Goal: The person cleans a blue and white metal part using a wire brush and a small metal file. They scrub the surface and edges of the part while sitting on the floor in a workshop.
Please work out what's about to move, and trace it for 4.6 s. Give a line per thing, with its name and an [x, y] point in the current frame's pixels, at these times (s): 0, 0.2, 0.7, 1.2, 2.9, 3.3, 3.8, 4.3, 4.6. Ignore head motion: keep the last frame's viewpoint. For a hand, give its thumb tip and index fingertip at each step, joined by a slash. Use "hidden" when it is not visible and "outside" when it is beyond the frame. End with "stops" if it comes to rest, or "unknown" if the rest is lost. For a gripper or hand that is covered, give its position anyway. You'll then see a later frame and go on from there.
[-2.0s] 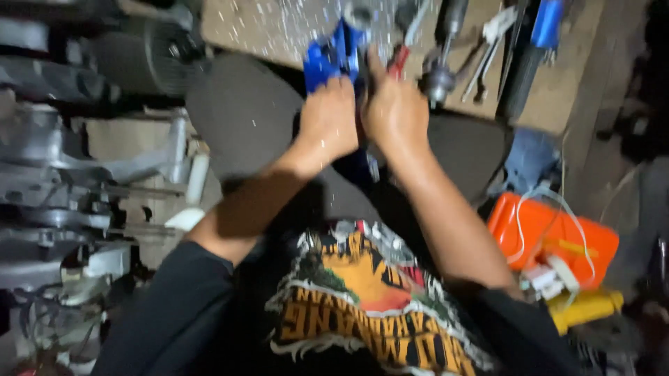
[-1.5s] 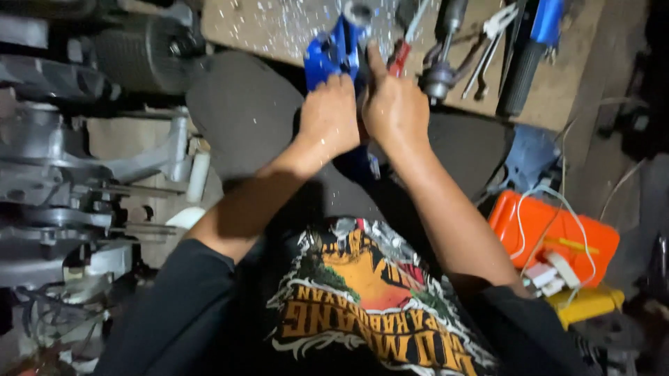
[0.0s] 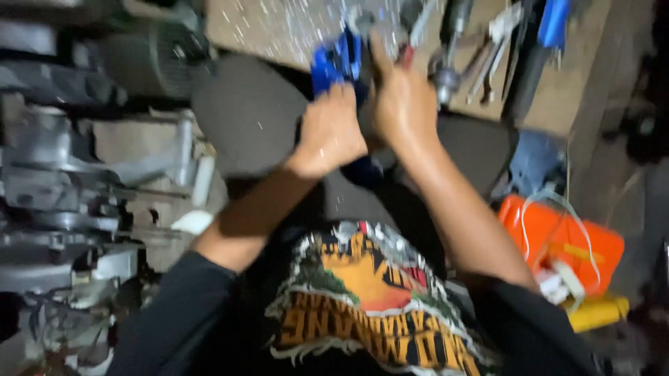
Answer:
blue and white metal part: [347, 79] [353, 90] [365, 94] [361, 106] [361, 106] [361, 106] [376, 109] stops
small flat metal file: [368, 63] [398, 59] [420, 111] [506, 71] hidden [465, 99] stops
left hand: [377, 137]/[350, 99] [380, 141]/[348, 104] [377, 134]/[345, 98] [219, 103]/[199, 75] [516, 148]/[514, 104] [297, 89]/[269, 59] [394, 114]/[356, 50] [400, 117]/[357, 58] [399, 116]/[355, 58]
right hand: [377, 80]/[374, 29] [399, 80]/[402, 47] [419, 129]/[435, 107] [494, 100]/[508, 70] [370, 48]/[378, 29] [504, 82]/[509, 72] [474, 94]/[491, 80] [478, 77]/[493, 77] [480, 76]/[492, 78]

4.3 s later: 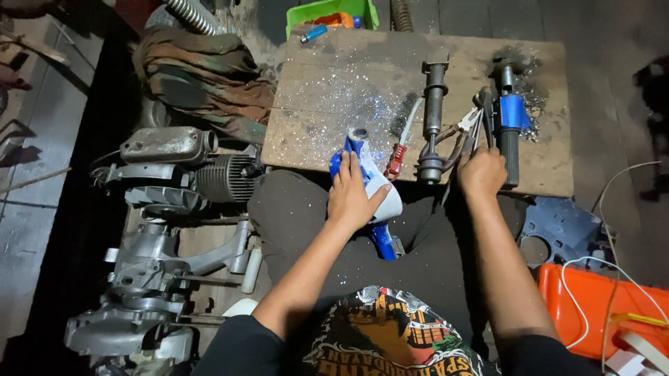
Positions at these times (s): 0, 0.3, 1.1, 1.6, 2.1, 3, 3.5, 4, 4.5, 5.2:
blue and white metal part: [373, 190] [373, 189] [376, 189] [377, 188] [372, 188] [356, 190] [361, 186] stops
small flat metal file: [457, 170] [457, 170] [457, 170] [458, 168] [451, 206] [367, 170] [371, 168] [374, 168] stops
left hand: [390, 189]/[354, 155] [390, 189]/[352, 155] [389, 187]/[352, 153] [389, 188]/[352, 154] [378, 188]/[354, 157] [351, 125]/[357, 123] [353, 135]/[356, 124] [351, 134]/[356, 124] [353, 134]/[355, 121] [349, 124]/[355, 126]
right hand: [467, 157]/[480, 155] [469, 156]/[481, 156] [472, 176]/[481, 163] [450, 189]/[465, 172] [445, 200]/[443, 185] [373, 189]/[366, 161] [381, 189]/[373, 163] [389, 189]/[378, 161] [387, 185]/[377, 158] [376, 181]/[377, 167]

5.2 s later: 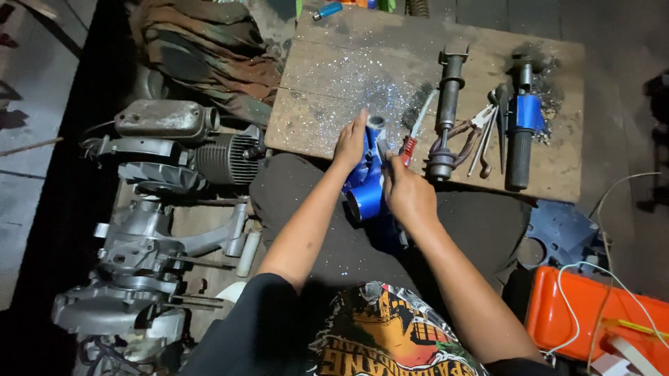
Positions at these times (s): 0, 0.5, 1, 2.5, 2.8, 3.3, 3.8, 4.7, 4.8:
left hand: [362, 112]/[367, 114] [388, 146]/[371, 119] [384, 135]/[370, 119] [373, 125]/[371, 121] [365, 120]/[367, 119] stops

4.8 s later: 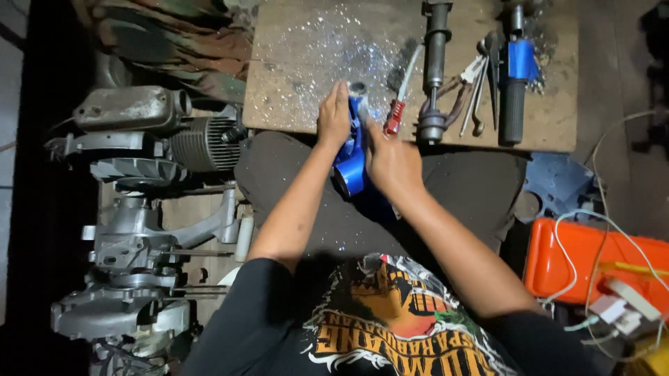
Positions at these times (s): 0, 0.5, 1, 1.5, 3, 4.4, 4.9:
left hand: [340, 85]/[344, 81] [342, 86]/[346, 83] [341, 86]/[350, 80] [343, 87]/[344, 82] [345, 98]/[345, 80] [344, 96]/[347, 81] [346, 101]/[347, 82]

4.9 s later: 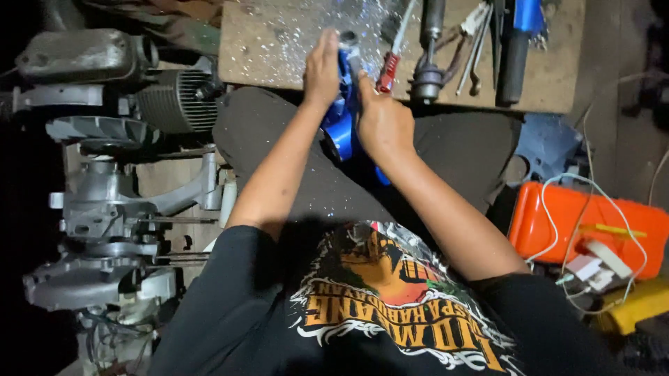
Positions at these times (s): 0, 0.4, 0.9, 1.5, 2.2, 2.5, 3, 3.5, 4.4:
small flat metal file: [359, 75] [359, 84] [358, 73] [357, 88] [355, 71] [358, 76] [358, 72] [382, 68] [353, 77]
left hand: [335, 58]/[336, 35] [331, 47]/[338, 40] [331, 46]/[333, 31] [333, 54]/[335, 33] [334, 53]/[333, 33] [333, 50]/[333, 35] [332, 45]/[332, 35] [319, 40]/[331, 36] [332, 36]/[338, 40]
right hand: [365, 113]/[362, 76] [365, 110]/[360, 78] [364, 100]/[362, 70] [368, 113]/[360, 80] [365, 92]/[358, 57] [360, 104]/[361, 76] [360, 100]/[362, 76] [382, 81]/[384, 64] [360, 99]/[360, 76]

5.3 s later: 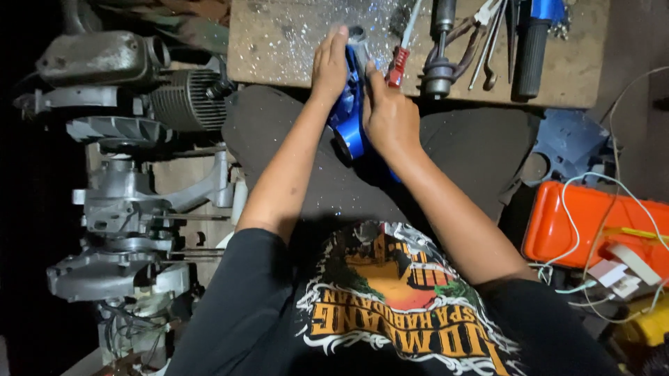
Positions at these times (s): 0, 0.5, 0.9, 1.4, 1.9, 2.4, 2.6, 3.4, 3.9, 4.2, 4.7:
blue and white metal part: [350, 104] [349, 106] [352, 104] [349, 107] [350, 102] [350, 102] [351, 104] [357, 104] [365, 103] stops
small flat metal file: [365, 65] [362, 71] [369, 64] [362, 73] [363, 67] [362, 45] [366, 72] [391, 76] [390, 100] [397, 92] [399, 89]
left hand: [343, 35]/[344, 24] [341, 35]/[341, 25] [344, 34]/[344, 25] [341, 34]/[341, 26] [340, 33]/[343, 25] [344, 35]/[345, 25] [339, 38]/[342, 28] [330, 34]/[344, 33] [359, 44]/[343, 23] [363, 45]/[351, 29] [367, 43]/[346, 21]
right hand: [368, 92]/[371, 65] [366, 96]/[367, 71] [370, 90]/[373, 66] [367, 92]/[369, 73] [367, 92]/[370, 70] [362, 78]/[366, 54] [372, 86]/[373, 68] [394, 77]/[392, 65] [431, 122]/[400, 93] [433, 112]/[410, 93] [431, 101]/[429, 102]

